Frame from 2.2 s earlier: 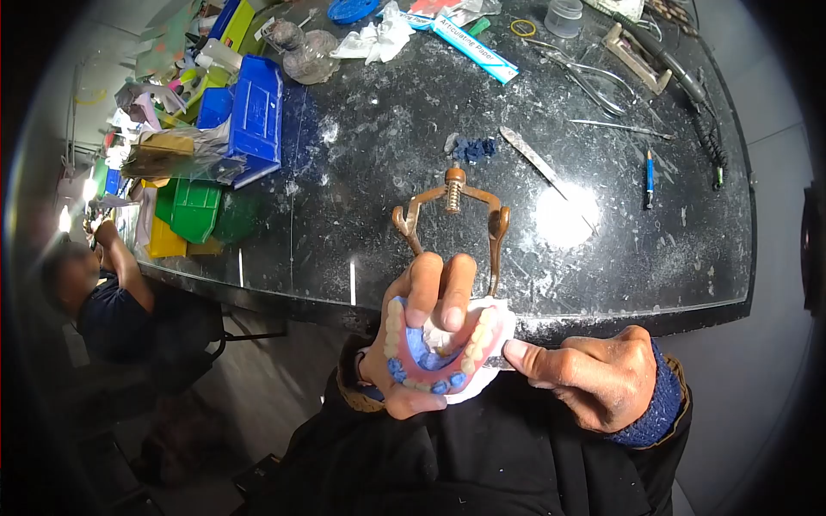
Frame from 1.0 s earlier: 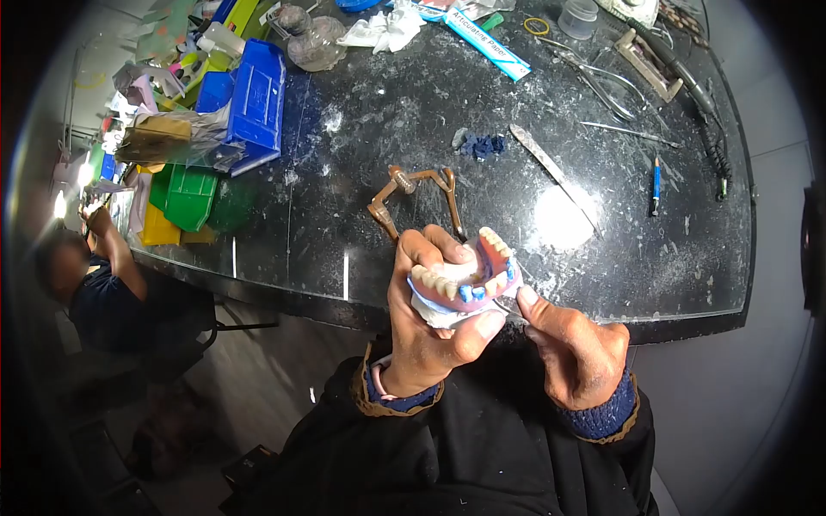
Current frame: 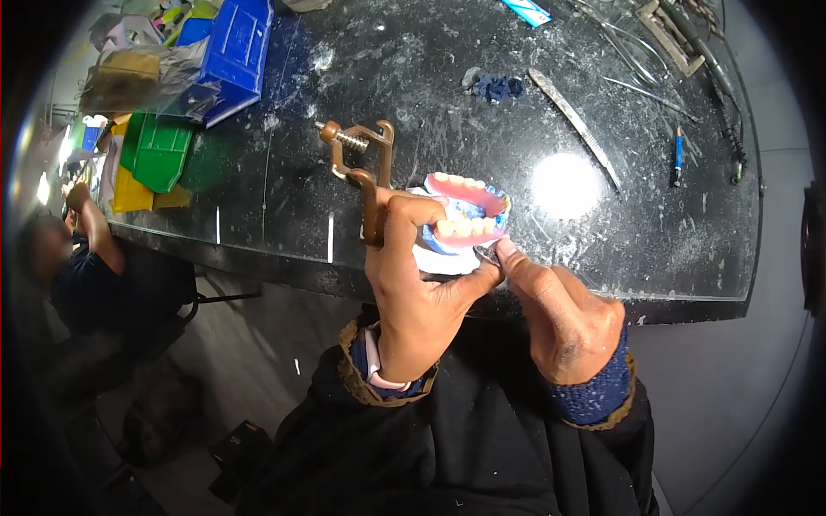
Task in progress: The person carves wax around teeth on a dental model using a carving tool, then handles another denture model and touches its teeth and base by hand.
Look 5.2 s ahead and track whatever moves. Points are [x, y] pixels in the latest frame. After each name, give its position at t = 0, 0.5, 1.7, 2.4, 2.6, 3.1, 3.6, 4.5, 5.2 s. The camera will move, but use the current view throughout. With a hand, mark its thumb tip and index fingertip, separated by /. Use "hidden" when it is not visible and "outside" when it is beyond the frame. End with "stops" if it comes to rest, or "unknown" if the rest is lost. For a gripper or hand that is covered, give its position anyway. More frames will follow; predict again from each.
dental model with pink denture on brass articulator: [454, 217] [453, 225] [472, 303] [479, 291] [480, 285] [473, 258] [469, 247] [477, 286] [473, 305]
metal wax carving knife: [498, 264] [499, 284] [553, 329] [546, 322] [551, 310] [541, 312] [530, 288] [542, 311] [557, 319]
left hand: [493, 251]/[448, 218] [495, 246]/[457, 236] [464, 371]/[442, 275] [471, 359]/[444, 269] [480, 352]/[451, 261] [489, 323]/[448, 241] [501, 301]/[444, 233] [470, 359]/[437, 258] [491, 388]/[445, 298]
right hand: [531, 290]/[513, 255] [527, 306]/[514, 280] [580, 342]/[575, 317] [561, 341]/[561, 323] [557, 338]/[556, 298] [557, 340]/[552, 293] [540, 313]/[535, 267] [568, 331]/[563, 293] [573, 341]/[570, 300]

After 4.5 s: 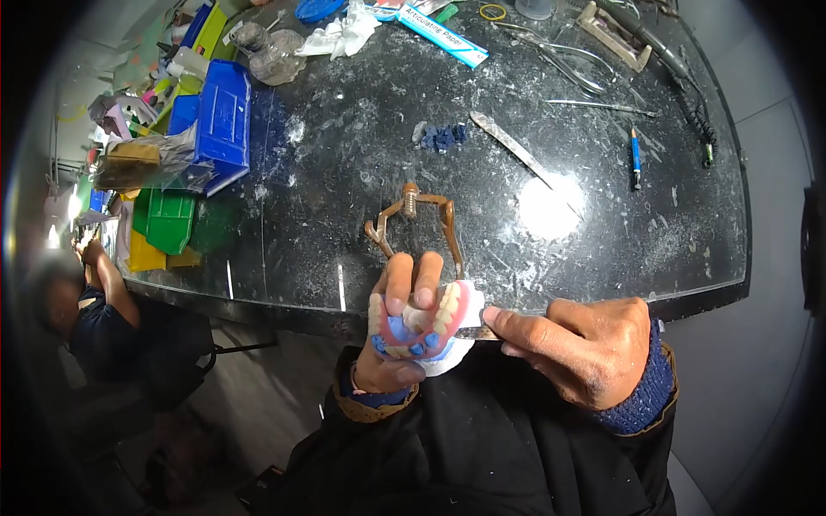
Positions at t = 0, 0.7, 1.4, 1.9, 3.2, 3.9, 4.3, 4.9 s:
dental model with pink denture on brass articulator: [421, 319] [420, 334] [406, 293] [403, 291] [409, 331] [411, 332] [408, 326] [399, 294]
metal wax carving knife: [488, 334] [505, 340] [477, 328] [472, 321] [497, 329] [497, 326] [499, 325] [471, 326]
left hand: [418, 377]/[389, 299] [447, 403]/[395, 331] [429, 340]/[378, 285] [438, 335]/[380, 286] [437, 402]/[378, 329] [437, 402]/[382, 327] [435, 387]/[381, 314] [433, 344]/[377, 285]
right hand: [519, 349]/[501, 317] [527, 358]/[511, 322] [509, 340]/[487, 309] [489, 335]/[477, 309] [508, 345]/[487, 317] [513, 340]/[494, 308] [509, 340]/[500, 307] [500, 337]/[481, 307]

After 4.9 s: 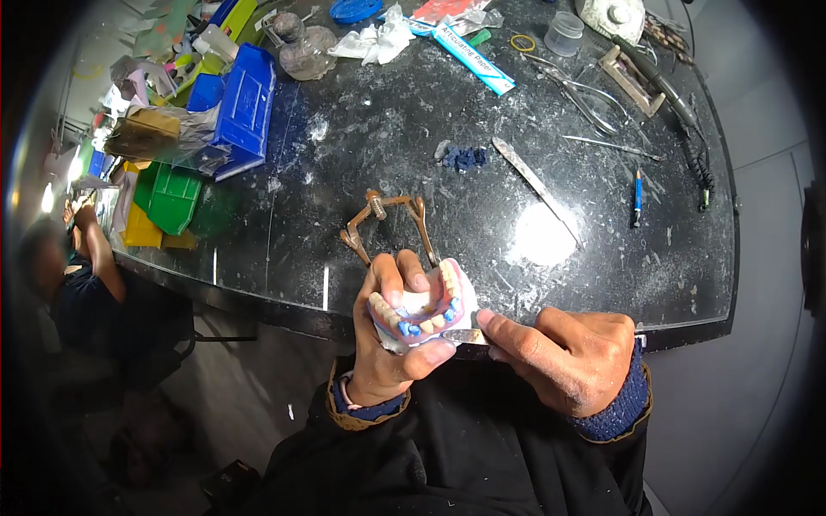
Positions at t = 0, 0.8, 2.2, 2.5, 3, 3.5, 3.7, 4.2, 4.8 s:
dental model with pink denture on brass articulator: [418, 302] [417, 301] [421, 297] [416, 294] [407, 307] [427, 354] [423, 353] [427, 334] [428, 312]
metal wax carving knife: [480, 338] [477, 340] [486, 332] [477, 325] [492, 341] [502, 375] [495, 373] [503, 350] [563, 321]
left hand: [447, 352]/[397, 292] [443, 351]/[395, 294] [433, 347]/[399, 289] [438, 343]/[395, 290] [422, 356]/[383, 297] [413, 413]/[397, 330] [416, 418]/[390, 332] [438, 398]/[402, 319] [432, 371]/[406, 302]
right hand: [505, 351]/[493, 320] [503, 354]/[491, 327] [511, 349]/[499, 318] [475, 342]/[475, 309] [493, 358]/[494, 321] [531, 376]/[514, 365] [508, 391]/[504, 360] [511, 373]/[511, 339] [533, 335]/[549, 292]

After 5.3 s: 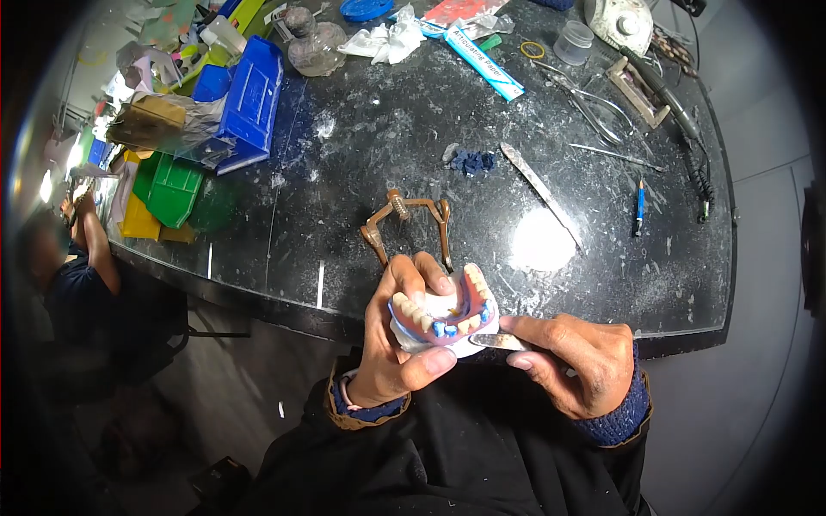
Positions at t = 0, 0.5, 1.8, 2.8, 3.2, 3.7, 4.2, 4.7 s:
dental model with pink denture on brass articulator: [441, 306] [443, 302] [433, 337] [436, 331] [437, 330] [438, 291] [433, 287] [429, 304]
metal wax carving knife: [512, 343] [511, 335] [519, 345] [517, 342] [512, 346] [508, 327] [497, 322] [511, 348]
left hand: [443, 366]/[419, 298] [457, 352]/[424, 295] [430, 401]/[403, 321] [425, 385]/[404, 311] [431, 400]/[410, 315] [439, 338]/[416, 283] [454, 334]/[414, 282] [447, 358]/[402, 293]
right hand: [508, 361]/[509, 326] [512, 348]/[518, 321] [520, 360]/[527, 332] [519, 362]/[526, 323] [506, 369]/[518, 347] [517, 343]/[519, 303] [500, 344]/[503, 296] [514, 358]/[515, 306]

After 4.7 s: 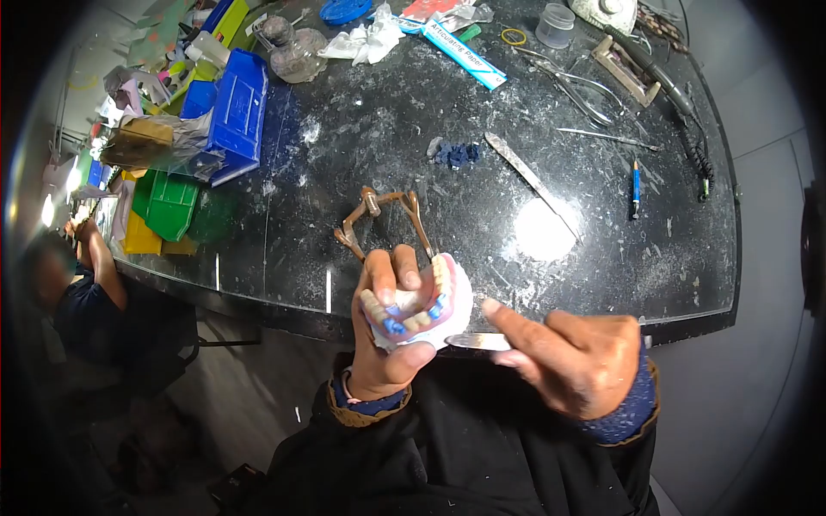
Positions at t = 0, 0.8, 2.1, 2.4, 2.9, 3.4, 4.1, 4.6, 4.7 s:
dental model with pink denture on brass articulator: [412, 301] [402, 346] [415, 341] [416, 303] [418, 298] [419, 285] [421, 279] stops
metal wax carving knife: [499, 342] [493, 356] [509, 348] [507, 326] [484, 331] [485, 310] [487, 303] [490, 307] [490, 300]
left hand: [433, 355]/[385, 291] [412, 415]/[373, 337] [422, 415]/[384, 331] [431, 363]/[389, 295] [432, 356]/[392, 289] [439, 330]/[401, 282] [440, 318]/[402, 269] [464, 322]/[415, 267] [468, 321]/[416, 268]
right hand: [505, 352]/[500, 298] [494, 373]/[490, 327] [511, 363]/[516, 333] [539, 340]/[528, 312] [523, 347]/[503, 315] [519, 329]/[504, 296] [498, 330]/[494, 302] [525, 327]/[514, 298] [523, 321]/[509, 294]

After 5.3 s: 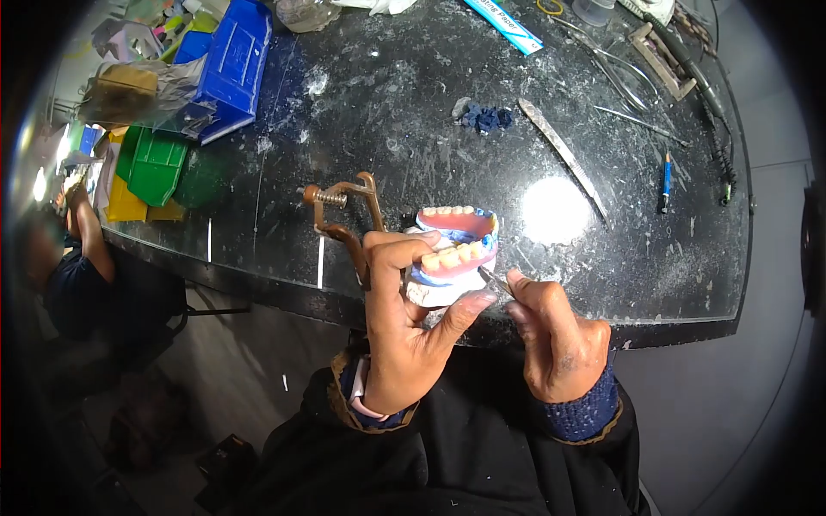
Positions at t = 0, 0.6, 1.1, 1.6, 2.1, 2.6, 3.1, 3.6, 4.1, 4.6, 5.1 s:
dental model with pink denture on brass articulator: [443, 250] [438, 253] [424, 249] [429, 319] [517, 335] [494, 314] [501, 308] [492, 289] [472, 273] [473, 273] [470, 308]
metal wax carving knife: [507, 289] [495, 290] [477, 295] [560, 355] [564, 443] [554, 352] [543, 350] [586, 336] [528, 317] [526, 317] [536, 343]
left hand: [490, 301]/[437, 240] [485, 306]/[428, 245] [473, 301]/[417, 246] [408, 399]/[400, 284] [510, 447]/[457, 212] [485, 370]/[486, 245] [508, 368]/[487, 253] [500, 345]/[451, 233] [495, 332]/[437, 231] [501, 326]/[448, 256] [493, 395]/[430, 265]
right hand: [503, 307]/[505, 281] [523, 309]/[514, 282] [474, 314]/[479, 282] [510, 378]/[554, 289] [536, 393]/[530, 360] [588, 365]/[580, 351] [559, 371]/[558, 349] [595, 368]/[597, 327] [561, 358]/[542, 313] [538, 352]/[531, 312] [570, 359]/[559, 335]

